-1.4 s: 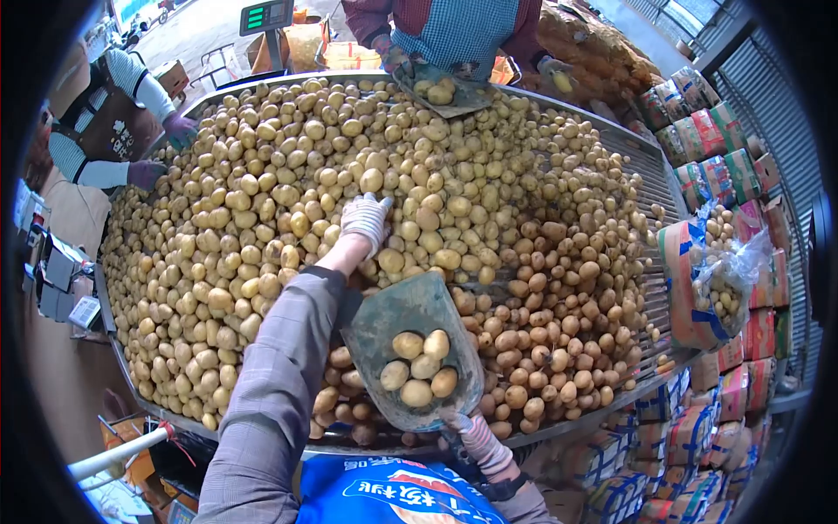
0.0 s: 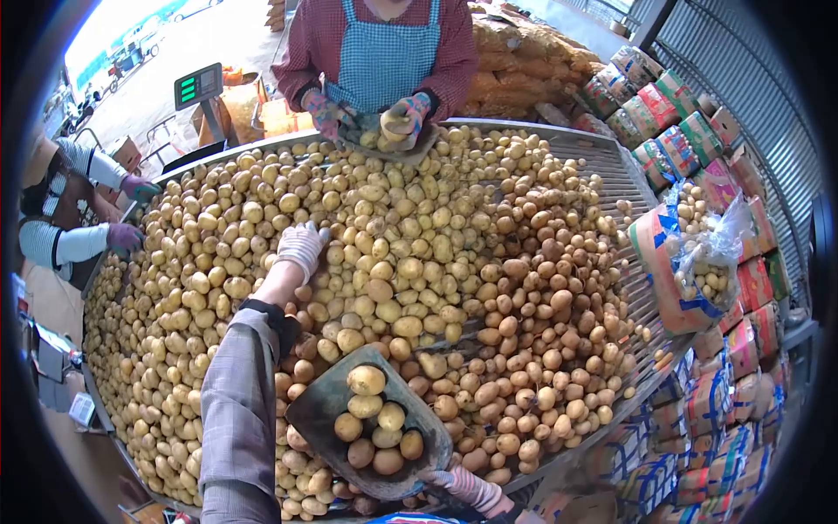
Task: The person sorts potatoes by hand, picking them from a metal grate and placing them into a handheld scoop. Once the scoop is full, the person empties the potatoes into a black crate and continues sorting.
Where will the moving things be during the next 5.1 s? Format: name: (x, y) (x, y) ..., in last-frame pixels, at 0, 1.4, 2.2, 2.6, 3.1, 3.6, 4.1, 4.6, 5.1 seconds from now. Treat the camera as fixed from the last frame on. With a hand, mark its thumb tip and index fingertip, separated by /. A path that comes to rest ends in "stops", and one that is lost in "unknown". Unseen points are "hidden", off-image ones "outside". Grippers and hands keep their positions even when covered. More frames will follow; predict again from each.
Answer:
green metal scoop: (369, 422) (427, 444) (449, 453) (448, 458) (477, 479) (509, 478) (531, 468) (406, 477) (312, 506)
yellow potato: hidden hidden hidden (296, 464) (452, 498) outside (527, 520) outside outside
left hand: (308, 253)/(321, 232) (267, 401)/(257, 381) (304, 461)/(307, 438) (272, 458)/(288, 446) (457, 508)/(462, 483) (452, 462)/(468, 439) (357, 449)/(354, 437) (351, 517)/(339, 500) (294, 479)/(281, 455)
right hand: (418, 465)/(408, 464) (471, 494)/(466, 488) (490, 503)/(484, 492) (492, 508)/(486, 496) (505, 523)/(499, 513) (533, 523)/(521, 515) (542, 514)/(524, 516) (455, 520)/(444, 518) outside

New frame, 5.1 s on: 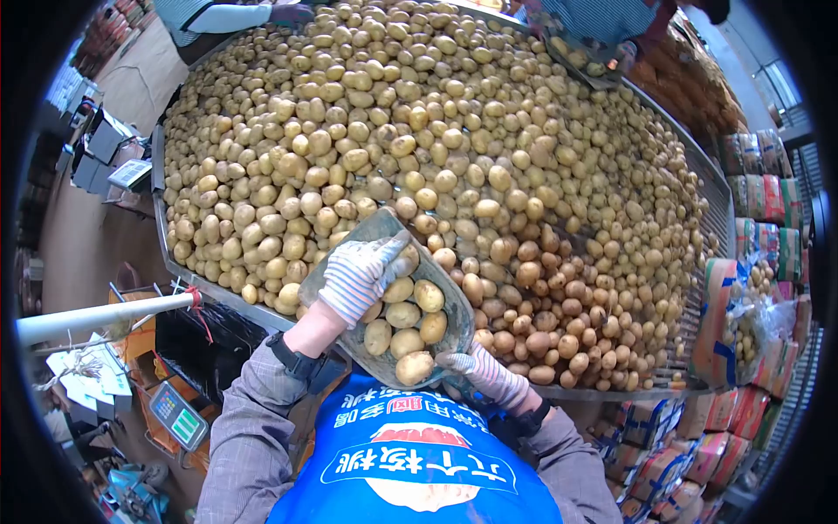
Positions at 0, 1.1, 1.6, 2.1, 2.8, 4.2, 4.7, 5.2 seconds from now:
green metal scoop: (393, 308) (201, 351) (234, 359) (622, 323) (661, 358) (640, 362) (615, 365) (625, 401)
round tan potato: hidden hidden hidden hidden hidden (631, 381) (610, 392) (630, 410)
yellow potato: hidden hidden hidden hidden hidden hidden (604, 343) (610, 406)
left hand: (403, 265)/(405, 234) (209, 385)/(223, 373) (205, 363)/(223, 356) (470, 347)/(490, 313) (460, 333)/(471, 313) (538, 328)/(545, 319) (591, 355)/(611, 332) (587, 347)/(592, 330)
right hand: (440, 355)/(430, 355) (217, 384)/(227, 348) (295, 399)/(277, 337) (569, 380)/(570, 379) (616, 381)/(600, 388) (609, 404)/(594, 410) (586, 419)/(573, 421) (593, 442)/(578, 447)

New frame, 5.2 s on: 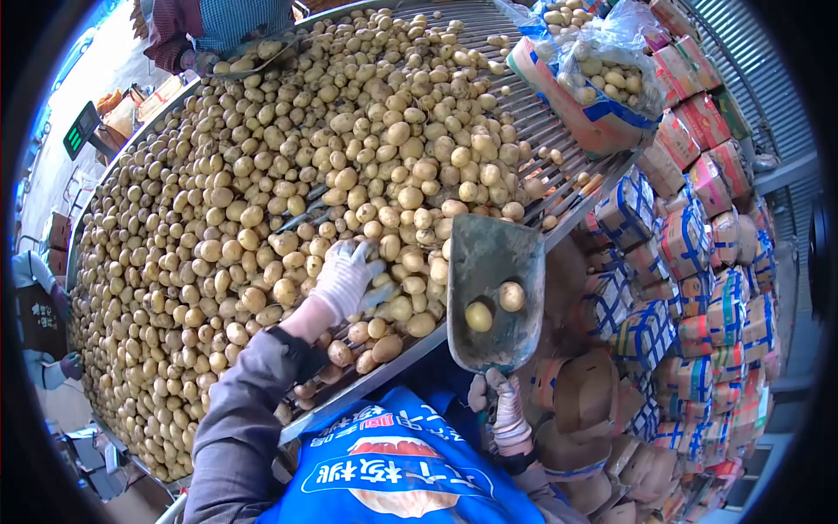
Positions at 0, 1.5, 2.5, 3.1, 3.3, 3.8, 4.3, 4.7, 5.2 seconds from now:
green metal scoop: (495, 293) (477, 277) (487, 270) (454, 274) (445, 273) (441, 253) (412, 253) (378, 264) (377, 255)
round tan potato: (512, 296) (486, 301) (497, 298) (463, 295) (457, 292) (453, 271) (432, 271) (398, 280) (399, 278)
yellow potato: (479, 316) (461, 296) (472, 289) (438, 292) (432, 291) (429, 271) (406, 276) (371, 279) (373, 274)
round pale potato: hidden hidden (487, 261) (471, 308) (465, 324) (464, 303) (443, 301) (371, 309) (383, 303)
oval yellow potato: hidden hidden hidden (420, 251) (425, 256) (441, 240) (411, 242) (355, 252) (357, 248)
left hand: (390, 292)/(383, 271) (371, 253)/(362, 231) (398, 245)/(389, 232) (416, 272)/(406, 230) (372, 211)/(362, 183) (339, 214)/(331, 205) (345, 140)/(357, 116) (365, 213)/(376, 174) (333, 166)/(314, 134)
right hand: (493, 369)/(484, 384) (472, 352)/(468, 368) (490, 347)/(486, 360) (459, 351)/(455, 368) (455, 350)/(452, 367) (451, 330)/(447, 345) (433, 333)/(434, 342) (401, 334)/(403, 340) (402, 329)/(402, 333)

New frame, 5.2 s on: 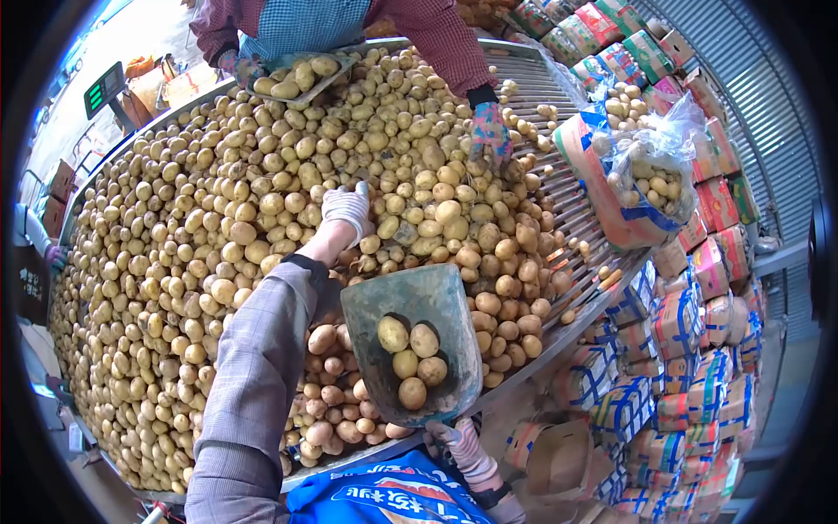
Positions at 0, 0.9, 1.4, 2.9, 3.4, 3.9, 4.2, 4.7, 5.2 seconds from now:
green metal scoop: (412, 345) (385, 373) (358, 364) (355, 364) (358, 354) (347, 355) (340, 350) (344, 349) (350, 358)
round tan potato: (432, 371) (404, 394) (387, 386) hidden hidden hidden hidden hidden hidden
yellow potato: (406, 363) (375, 390) (356, 384) (353, 385) (354, 377) (342, 377) (337, 374) (341, 375) hidden
round pale potato: (412, 393) (387, 419) (372, 412) (372, 411) (373, 403) (363, 405) (357, 402) (362, 401) (363, 410)
oval yellow potato: (393, 333) (357, 349) (338, 357) (335, 359) (337, 351) (324, 353) (319, 350) (323, 351) (324, 357)
yellow potato: (424, 339) (391, 368) (369, 361) (366, 362) (369, 354) (358, 355) (353, 351) (358, 351) hidden
round yellow potato: hidden (372, 353) (356, 334) (357, 339) (360, 331) (346, 332) (342, 328) (346, 329) (349, 335)
large pale potato: hidden hidden hidden (376, 380) (378, 372) (365, 372) (361, 369) (365, 370) (364, 377)
oval tan potato: hidden hidden hidden hidden hidden (267, 297) (299, 326) (303, 331) (299, 337)
large yellow potato: hidden hidden hidden hidden hidden hidden hidden (260, 214) (329, 310)
left hand: (372, 229)/(357, 187) (384, 370)/(392, 327) (258, 255)/(266, 243) (260, 247)/(260, 225) (264, 243)/(257, 212) (274, 295)/(285, 277) (292, 268)/(301, 245) (261, 217)/(262, 199) (305, 321)/(318, 285)
right hand: (430, 423)/(427, 422) (410, 448)/(406, 442) (394, 442)/(394, 440) (392, 441)/(391, 433) (394, 430)/(391, 423) (383, 430)/(379, 427) (378, 426)/(373, 417) (384, 426)/(379, 421) (386, 435)/(379, 420)

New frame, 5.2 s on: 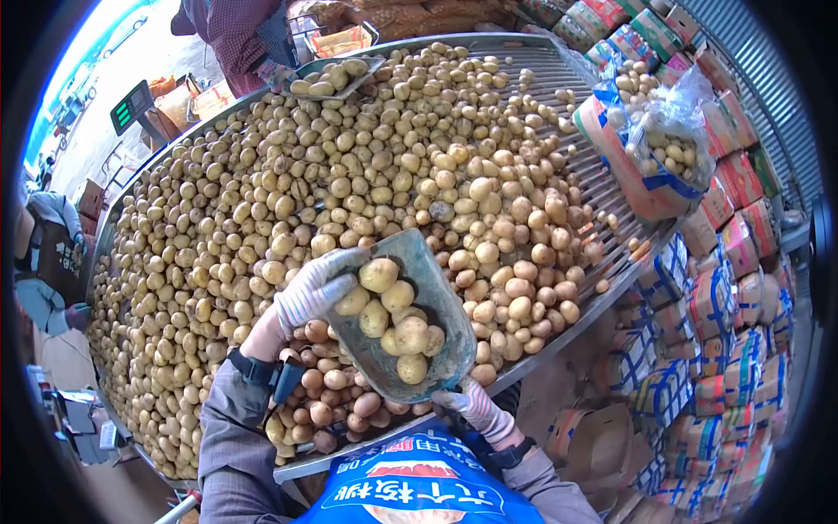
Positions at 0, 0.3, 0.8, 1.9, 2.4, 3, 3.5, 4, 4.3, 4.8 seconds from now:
green metal scoop: (399, 318) (436, 330) (518, 326) (527, 377) (532, 378) (477, 362) (456, 360) (439, 366) (424, 363) (421, 360)
round pale potato: (411, 368) (448, 383) (516, 376) (523, 426) (524, 425) (480, 411) (460, 411) (448, 414) (438, 411) (434, 406)
oval yellow potato: (375, 318) (415, 332) (500, 324) (511, 376) (515, 372) (458, 356) (431, 354) (414, 361) (401, 360) (399, 356)
round yellow potato: (398, 296) (439, 312) (528, 313) (540, 362) (545, 360) (488, 337) (458, 336) (439, 340) (425, 338) (423, 334)
large pale potato: (412, 335) (451, 352) (531, 352) (541, 401) (545, 399) (496, 380) (473, 378) (458, 381) (444, 378) (441, 373)
oval tan potato: (351, 300) (393, 312) (491, 301) (503, 352) (512, 346) (444, 330) (417, 326) (396, 336) (382, 337) (379, 333)
large yellow potato: (378, 274) (420, 289) (521, 290) (537, 339) (546, 335) (478, 312) (449, 307) (426, 315) (409, 314) (407, 310)
left hand: (357, 281)/(368, 250) (394, 264)/(409, 246) (497, 226)/(492, 205) (476, 294)/(487, 274) (402, 291)/(413, 269) (322, 293)/(333, 282) (402, 425)/(404, 398) (342, 381)/(328, 360) (323, 359)/(323, 343) (312, 353)/(314, 339)
right hand: (433, 392)/(427, 379) (469, 412)/(464, 405) (529, 405)/(522, 398) (533, 455)/(529, 446) (535, 455)/(529, 442) (497, 442)/(493, 434) (480, 442)/(478, 443) (468, 444)/(466, 437) (460, 438)/(457, 436) (455, 434)/(451, 430)

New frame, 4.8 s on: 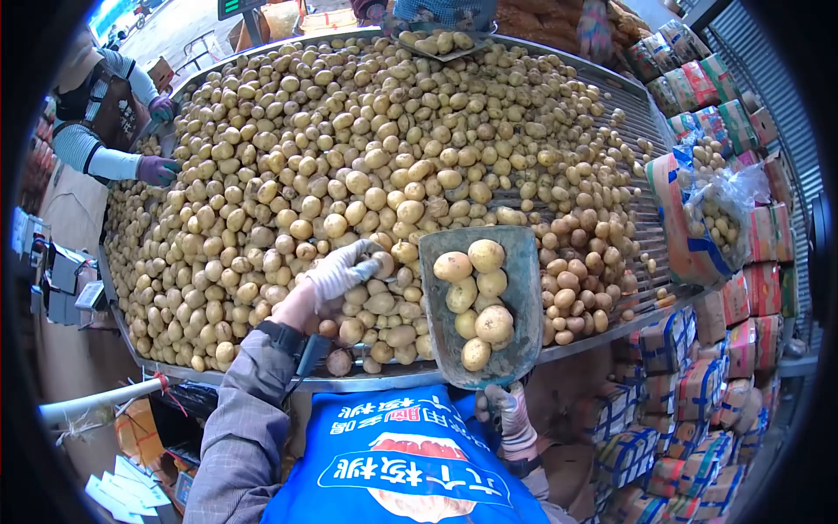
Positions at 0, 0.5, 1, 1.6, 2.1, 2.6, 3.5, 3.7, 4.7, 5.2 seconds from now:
green metal scoop: (481, 305) (438, 295) (308, 318) (201, 434) (185, 440) (198, 431) (499, 312) (517, 307) (400, 280) (378, 279)
round pale potato: (475, 354) (447, 345) (343, 362) (227, 449) hidden hidden hidden hidden hidden hidden
oval yellow potato: (461, 295) (417, 290) (292, 328) (202, 449) hidden hidden hidden hidden hidden hidden
round yellow potato: (491, 282) (443, 269) (301, 296) (191, 431) hidden hidden hidden hidden hidden hidden
large pale potato: (494, 324) (458, 311) (333, 329) (211, 440) hidden hidden hidden hidden hidden hidden
oval tan potato: (452, 267) (400, 265) (268, 318) (188, 453) hidden hidden hidden hidden hidden hidden
large yellow potato: (486, 255) (431, 246) (277, 285) (178, 431) hidden hidden hidden hidden hidden hidden
pale oval potato: (380, 263) (315, 249) (205, 378) (206, 438) (209, 464) (199, 455) (196, 310) (194, 308) hidden hidden
left hand: (382, 263)/(383, 253) (294, 240)/(311, 236) (201, 369)/(209, 357) (210, 446)/(195, 446) (200, 467)/(213, 461) (195, 457)/(201, 447) (205, 322)/(182, 303) (201, 320)/(175, 305) (401, 341)/(420, 332) (384, 337)/(398, 329)
right hand: (487, 386)/(481, 383) (466, 373)/(461, 373) (368, 382)/(369, 364) (235, 457)/(238, 444) (202, 448)/(212, 443) (234, 440)/(221, 403) (419, 384)/(423, 389) (449, 387)/(447, 398) (567, 330)/(609, 285) (500, 263)/(533, 218)

